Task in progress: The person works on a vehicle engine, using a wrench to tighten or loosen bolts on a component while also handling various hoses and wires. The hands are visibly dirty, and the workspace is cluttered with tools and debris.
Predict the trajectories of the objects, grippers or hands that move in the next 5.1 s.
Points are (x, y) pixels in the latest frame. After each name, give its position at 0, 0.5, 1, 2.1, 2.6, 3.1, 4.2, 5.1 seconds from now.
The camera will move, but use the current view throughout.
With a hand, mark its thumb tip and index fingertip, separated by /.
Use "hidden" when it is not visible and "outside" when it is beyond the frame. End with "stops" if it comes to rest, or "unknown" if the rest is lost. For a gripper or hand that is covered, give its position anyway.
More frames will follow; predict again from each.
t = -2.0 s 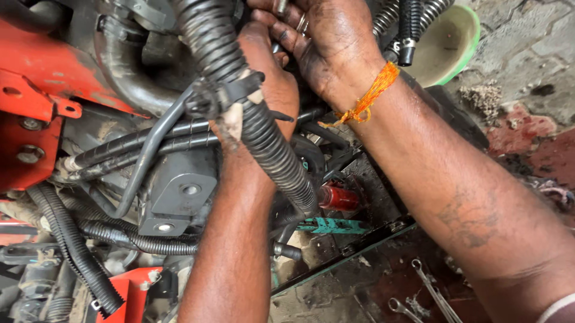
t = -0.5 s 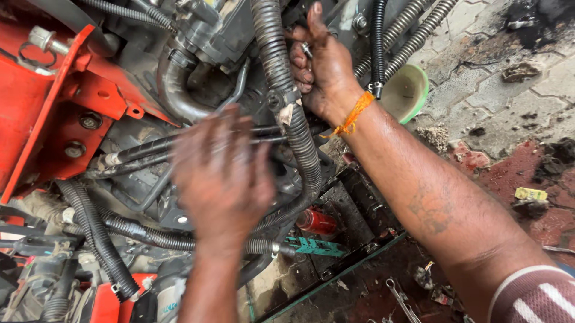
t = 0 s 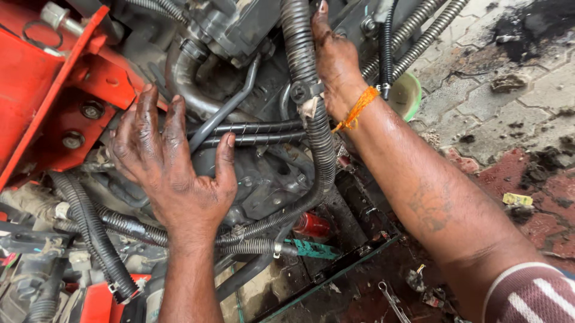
left hand: (231, 136)/(180, 102) (231, 136)/(182, 103) (231, 135)/(183, 108) (229, 138)/(185, 111) (226, 141)/(186, 112) (222, 148)/(185, 116) (232, 121)/(191, 90) (234, 114)/(195, 82)
right hand: (318, 15)/(299, 34) (313, 24)/(298, 32) (313, 18)/(295, 35) outside/(342, 3) (326, 4)/(324, 12) (324, 8)/(322, 17) outside outside

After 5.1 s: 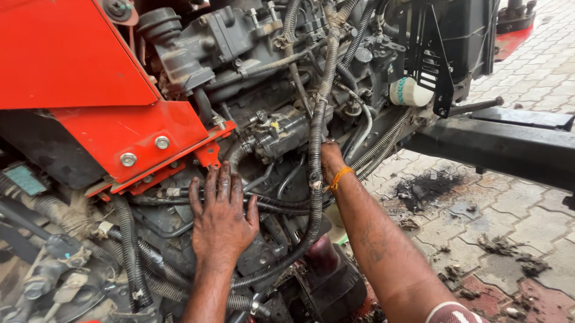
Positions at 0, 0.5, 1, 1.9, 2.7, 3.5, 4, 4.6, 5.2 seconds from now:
left hand: (254, 197)/(233, 174) (256, 198)/(244, 178) (357, 243)/(345, 217) (303, 149)/(301, 153) (299, 154)/(300, 152) (299, 151)/(297, 150) (300, 149)/(296, 151) (297, 153)/(295, 154) (293, 158)/(283, 157)
right hand: (310, 143)/(308, 141) (309, 141)/(309, 137) (313, 136)/(311, 133) (307, 139)/(307, 134) (303, 131)/(301, 139) (304, 133)/(302, 139) (303, 139)/(303, 139) (304, 136)/(301, 140) (298, 141)/(297, 135)

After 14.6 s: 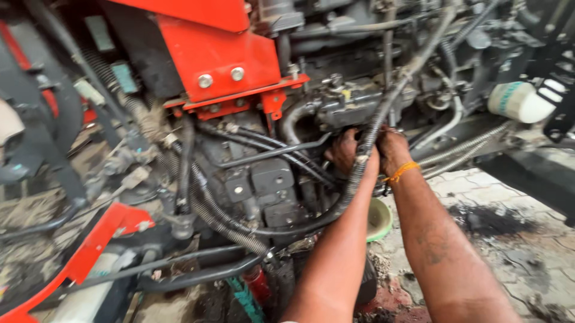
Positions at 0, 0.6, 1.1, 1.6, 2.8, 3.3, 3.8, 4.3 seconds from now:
left hand: (365, 128)/(356, 124) (366, 128)/(360, 129) (366, 142)/(355, 129) (313, 303)/(312, 277) (264, 200)/(233, 152) (261, 198)/(233, 154) stops

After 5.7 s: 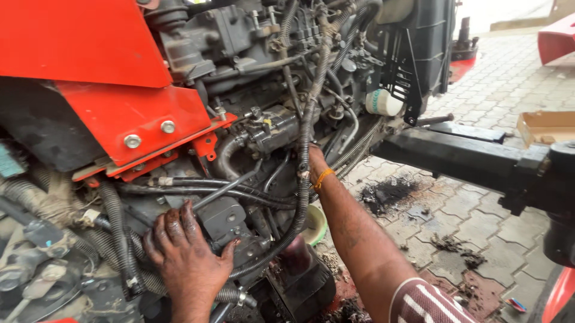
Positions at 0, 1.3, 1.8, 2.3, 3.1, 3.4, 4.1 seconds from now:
right hand: (295, 140)/(291, 143) (296, 140)/(293, 142) (296, 139)/(293, 135) (300, 137)/(296, 141) (299, 128)/(294, 133) stops

